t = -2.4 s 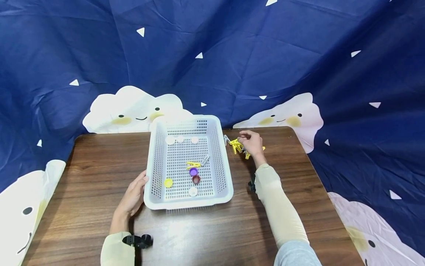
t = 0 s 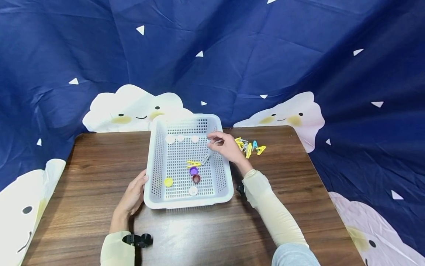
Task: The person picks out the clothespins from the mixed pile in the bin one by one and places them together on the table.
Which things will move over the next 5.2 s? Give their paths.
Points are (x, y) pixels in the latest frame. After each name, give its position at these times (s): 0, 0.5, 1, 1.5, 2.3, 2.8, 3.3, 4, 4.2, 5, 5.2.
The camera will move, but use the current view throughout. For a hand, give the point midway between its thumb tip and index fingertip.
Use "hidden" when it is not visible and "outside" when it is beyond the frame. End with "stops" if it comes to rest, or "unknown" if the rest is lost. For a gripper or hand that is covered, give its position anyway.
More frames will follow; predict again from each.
yellow clothespin: (194, 163) (194, 163) (194, 163) (194, 163) (192, 163) (193, 164) (191, 163) (187, 158) (186, 153) (198, 145) (200, 143)
right hand: (212, 141) (204, 146) (201, 151) (199, 158) (197, 162) (201, 167) (199, 165) (196, 157) (195, 154) (208, 146) (210, 145)

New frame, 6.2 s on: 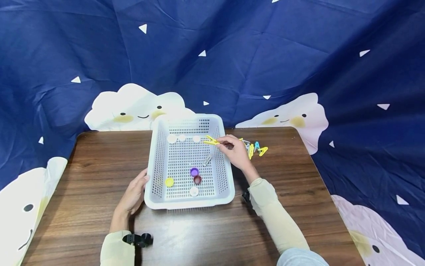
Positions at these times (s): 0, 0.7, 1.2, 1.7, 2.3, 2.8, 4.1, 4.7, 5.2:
yellow clothespin: (212, 140) (219, 140) (221, 142) (226, 143) (234, 142) (238, 150) (241, 157) stops
right hand: (221, 143) (229, 142) (232, 144) (237, 145) (246, 144) (248, 151) (251, 158) stops

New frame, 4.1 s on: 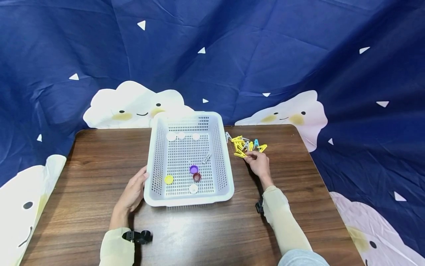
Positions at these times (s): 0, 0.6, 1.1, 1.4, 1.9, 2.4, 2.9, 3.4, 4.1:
right hand: (250, 155) (251, 155) (252, 152) (250, 150) (245, 146) (239, 143) (232, 141) (223, 142) (208, 147)

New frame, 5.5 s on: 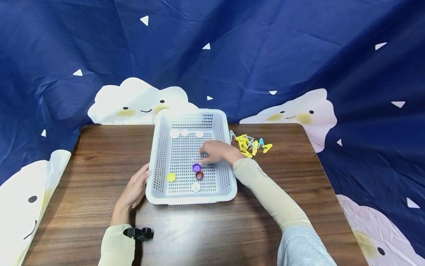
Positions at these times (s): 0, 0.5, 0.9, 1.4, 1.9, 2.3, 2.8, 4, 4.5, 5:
gray clothespin: hidden hidden (204, 158) (201, 155) (198, 153) (198, 153) (206, 150) (226, 144) (236, 140) (244, 143)
right hand: (204, 161) (211, 161) (207, 159) (203, 155) (202, 152) (202, 152) (209, 147) (232, 141) (244, 137) (252, 140)

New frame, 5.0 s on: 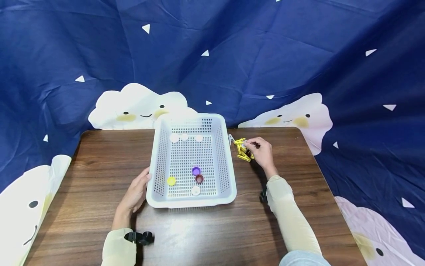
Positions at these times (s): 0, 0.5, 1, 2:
gray clothespin: (243, 146) (248, 148) (251, 149) (256, 157)
right hand: (250, 143) (255, 145) (258, 147) (258, 144)

